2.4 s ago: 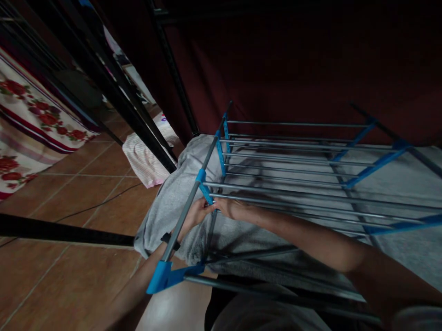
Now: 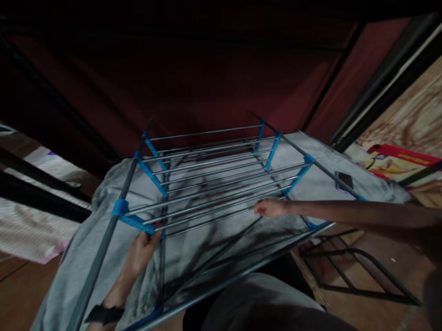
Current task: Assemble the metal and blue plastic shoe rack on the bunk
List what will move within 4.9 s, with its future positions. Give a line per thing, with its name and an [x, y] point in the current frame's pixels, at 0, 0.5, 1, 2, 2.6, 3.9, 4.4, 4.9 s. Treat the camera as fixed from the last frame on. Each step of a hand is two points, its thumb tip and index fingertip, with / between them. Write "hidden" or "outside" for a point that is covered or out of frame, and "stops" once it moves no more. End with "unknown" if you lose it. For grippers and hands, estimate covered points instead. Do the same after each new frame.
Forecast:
metal and blue plastic shoe rack: [218, 193] [215, 191] [217, 189] [226, 192] [225, 182] hidden [221, 189] hidden
left hand: [163, 230]/[161, 228] [155, 236]/[155, 226] [152, 205]/[159, 207] [156, 206]/[166, 208] [93, 185]/[135, 183] unknown

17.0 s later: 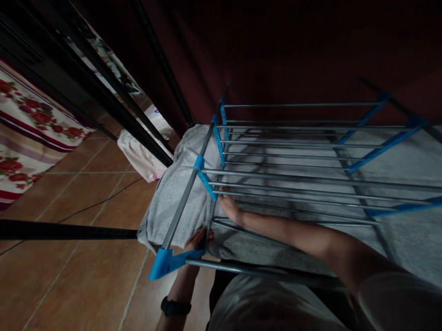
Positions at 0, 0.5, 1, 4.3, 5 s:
metal shelf rod: [291, 206] [298, 208] [298, 208] [283, 211] [284, 212]
left hand: [205, 231]/[207, 231] [198, 231]/[197, 224] [192, 237]/[191, 233] [221, 200]/[218, 196] [220, 201]/[217, 197]

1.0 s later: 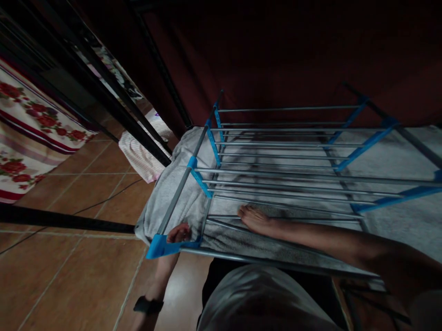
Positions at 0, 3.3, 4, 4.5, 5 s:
metal shelf rod: [287, 205] [273, 207] stops
left hand: [186, 230]/[187, 228] [215, 197]/[213, 194] stops
right hand: [245, 219]/[239, 218] [235, 208]/[232, 207] [235, 210]/[232, 209] stops

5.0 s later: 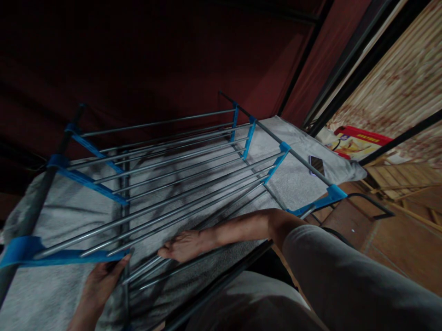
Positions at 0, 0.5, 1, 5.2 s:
metal shelf rod: [206, 227] [206, 229] [205, 225] [207, 215]
left hand: [131, 257]/[128, 254] [130, 257]/[127, 253] [131, 256]/[128, 255] [233, 221]/[241, 210]
right hand: [169, 255]/[165, 257] [170, 258]/[165, 260] [168, 253]/[164, 253] [271, 182]/[265, 179]

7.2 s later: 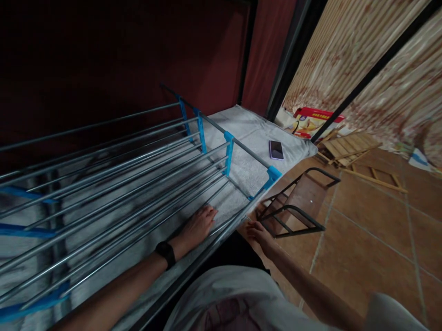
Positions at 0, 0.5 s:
left hand: [212, 221]/[218, 215] [206, 240]/[209, 239]
right hand: [248, 228]/[249, 224] [235, 229]/[235, 231]

